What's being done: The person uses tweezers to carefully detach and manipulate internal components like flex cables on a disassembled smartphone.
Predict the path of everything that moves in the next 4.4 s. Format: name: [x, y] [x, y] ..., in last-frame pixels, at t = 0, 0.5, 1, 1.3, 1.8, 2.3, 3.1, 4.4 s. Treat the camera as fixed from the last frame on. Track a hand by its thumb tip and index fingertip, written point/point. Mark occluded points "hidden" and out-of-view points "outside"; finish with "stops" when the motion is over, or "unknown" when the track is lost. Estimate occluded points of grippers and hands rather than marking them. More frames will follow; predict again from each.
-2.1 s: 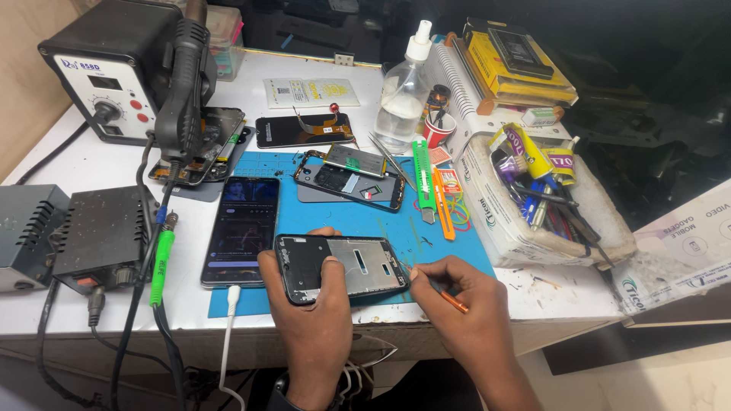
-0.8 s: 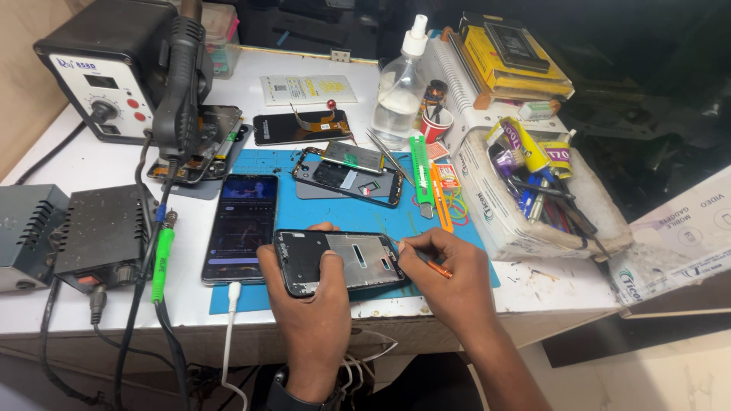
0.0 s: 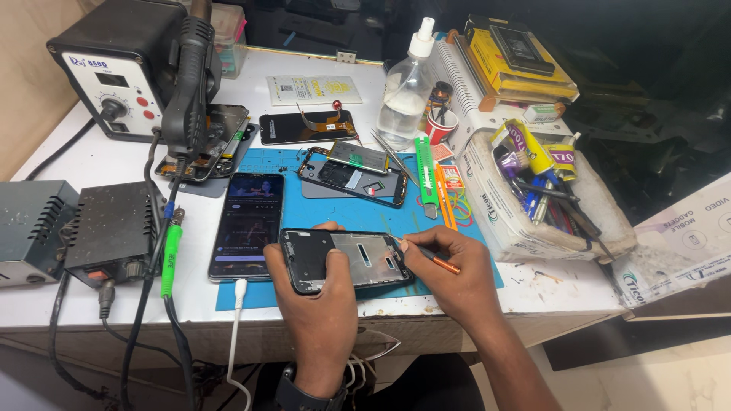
black and silver phone midframe: [346, 260] [346, 261] [347, 259] [350, 266] [347, 265] [352, 269] [347, 268] [470, 291]
black and copper precision knife: [435, 260] [435, 255] [446, 260] [433, 231] [431, 239] [440, 244] [485, 252] [489, 347]
left hand: [336, 255]/[320, 240] [336, 255]/[319, 240] [341, 258]/[326, 238] [348, 266]/[326, 246] [343, 263]/[322, 245] [348, 267]/[326, 251] [344, 261]/[321, 248] [467, 295]/[443, 284]
right hand: [407, 250]/[405, 245] [410, 250]/[412, 248] [417, 244]/[415, 236] [399, 235]/[398, 216] [409, 231]/[413, 223] [406, 238]/[411, 225] [468, 217]/[449, 220] [460, 310]/[423, 299]

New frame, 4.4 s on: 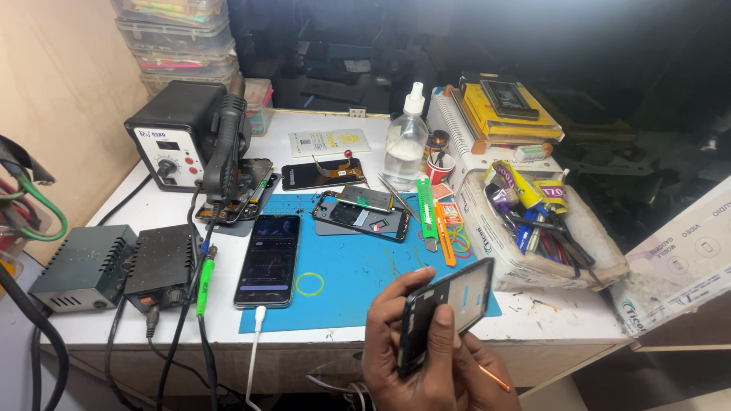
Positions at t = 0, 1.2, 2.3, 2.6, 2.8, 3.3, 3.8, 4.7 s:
black and silver phone midframe: [448, 311] [364, 299] [361, 280] [362, 279] [362, 278] [360, 277] [360, 279] [357, 293]
black and copper precision knife: [484, 369] [432, 268] stops
silver metal tweezers: [399, 199] [390, 191] [490, 303] [460, 294] [467, 330] [475, 349] [454, 345] [475, 364]
left hand: [444, 314]/[425, 305] [384, 321]/[330, 291] [376, 279]/[350, 270] [377, 284]/[347, 274] [378, 284]/[346, 273] [373, 285]/[346, 271] [373, 288]/[346, 272] [371, 296]/[310, 265]
right hand: [456, 334]/[424, 325] [402, 193]/[404, 180] [459, 281]/[463, 261] [437, 298]/[444, 283] [428, 316]/[440, 301] [428, 327]/[432, 313] [414, 318]/[418, 299] [431, 338]/[435, 328]

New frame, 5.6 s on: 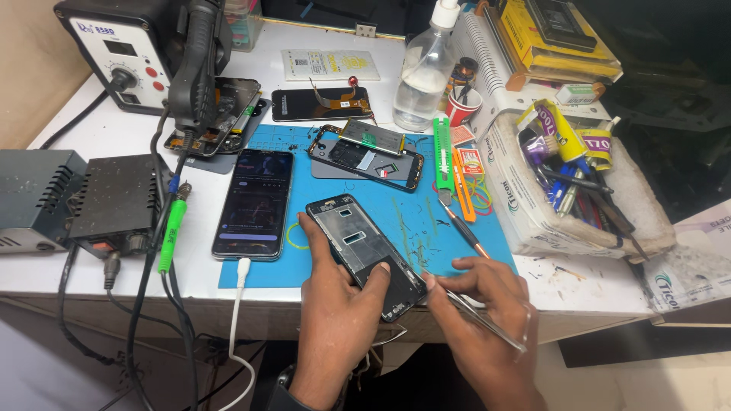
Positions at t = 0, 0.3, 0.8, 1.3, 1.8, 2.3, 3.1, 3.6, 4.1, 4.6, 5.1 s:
black and silver phone midframe: [365, 256] [364, 255] [362, 255] [360, 252] [359, 251] [360, 250] [360, 251] [362, 252] [362, 252] [364, 253] [423, 306]
silver metal tweezers: [477, 316] [460, 289] [444, 269] [432, 257] [430, 251] [425, 229] [399, 190] [383, 160] [388, 165] [381, 167] [510, 246]
left hand: [383, 263]/[295, 219] [387, 266]/[299, 217] [383, 268]/[299, 218] [378, 263]/[299, 217] [375, 266]/[298, 214] [377, 265]/[299, 215] [373, 263]/[296, 212] [374, 263]/[297, 213] [374, 266]/[298, 211] [375, 268]/[298, 214] [419, 307]/[414, 259]
right hand: [431, 287]/[444, 282] [420, 268]/[436, 266] [409, 251]/[426, 253] [396, 240]/[412, 239] [393, 235]/[411, 232] [383, 218]/[400, 219] [360, 188]/[377, 190] [351, 172]/[367, 164] [361, 174]/[376, 169] [352, 177]/[365, 172] [475, 245]/[488, 243]

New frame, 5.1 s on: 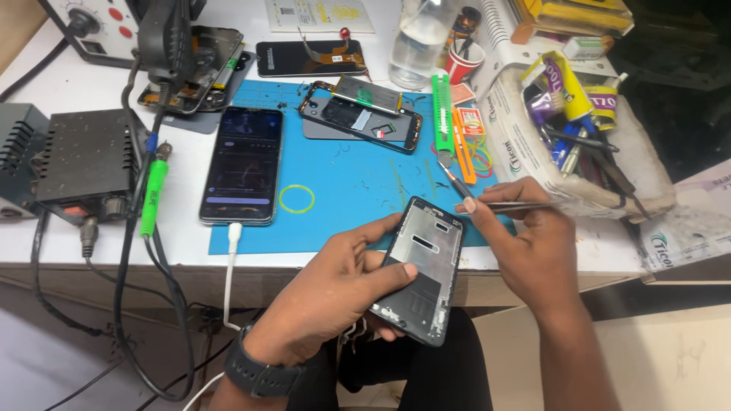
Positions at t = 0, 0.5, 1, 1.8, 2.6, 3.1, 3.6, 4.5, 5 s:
black and silver phone midframe: [418, 268] [408, 267] [406, 266] [406, 221] [479, 323] [417, 329] [431, 340] [422, 338] [382, 259]
silver metal tweezers: [506, 207] [495, 195] [454, 169] [495, 277] [580, 257] [546, 240] [522, 327] [570, 252] [576, 263]
left hand: [415, 268]/[407, 221] [396, 271]/[375, 234] [395, 272]/[374, 235] [403, 270]/[342, 201] [506, 364]/[467, 263] [414, 280]/[425, 247] [473, 303]/[463, 276] [447, 290]/[449, 272] [368, 207]/[367, 194]
right hand: [470, 206]/[484, 204] [456, 195]/[466, 192] [412, 179]/[424, 175] [452, 306]/[446, 290] [529, 296]/[520, 273] [533, 265]/[513, 283] [536, 322]/[516, 384] [511, 280]/[509, 274] [547, 269]/[545, 274]

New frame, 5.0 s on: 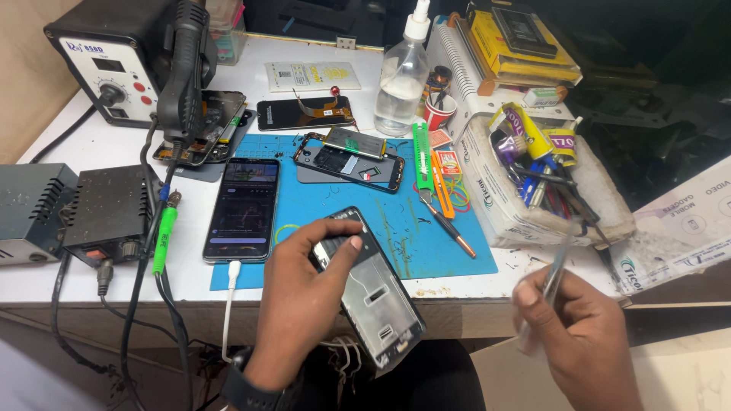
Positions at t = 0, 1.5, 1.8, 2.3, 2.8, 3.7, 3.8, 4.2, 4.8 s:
black and silver phone midframe: [369, 290] [361, 276] [363, 277] [360, 275] [363, 277] [365, 280] [364, 278] [356, 304] [395, 290]
silver metal tweezers: [548, 290] [480, 358] [474, 344] [420, 276] [396, 247] [396, 225] [396, 226] [462, 220] [447, 273]
left hand: [355, 243]/[355, 232] [342, 236]/[325, 207] [342, 236]/[326, 212] [338, 233]/[326, 213] [337, 231]/[329, 217] [343, 232]/[329, 215] [342, 234]/[326, 215] [373, 246]/[347, 208] [382, 228]/[373, 230]
right hand: [522, 297]/[522, 302] [450, 337]/[446, 319] [433, 311]/[450, 315] [384, 255]/[407, 265] [362, 230]/[384, 236] [363, 211]/[378, 218] [367, 213]/[381, 219] [433, 204]/[464, 196] [419, 248]/[423, 225]

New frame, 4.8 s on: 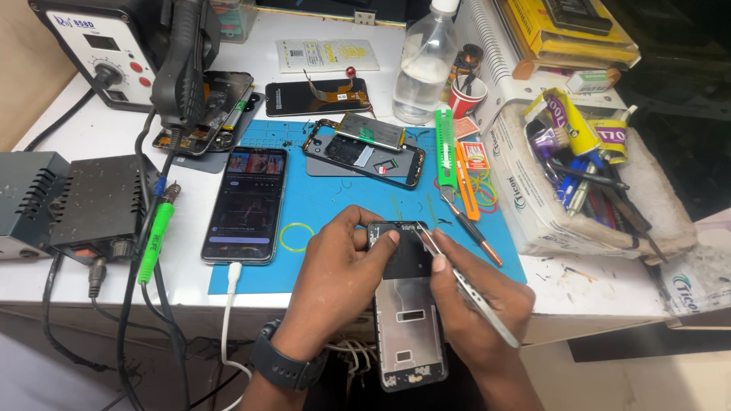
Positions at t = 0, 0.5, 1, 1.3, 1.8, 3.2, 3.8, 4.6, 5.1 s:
silver metal tweezers: [468, 290] [447, 286] [443, 284] [440, 283] [444, 284] [442, 283] [443, 285] [441, 280] [457, 282]
right hand: [437, 260]/[441, 233] [421, 263]/[424, 232] [418, 263]/[419, 230] [417, 264]/[417, 232] [421, 262]/[423, 231] [419, 262]/[422, 233] [417, 259]/[421, 228] [417, 261]/[419, 230] [431, 259]/[434, 229]

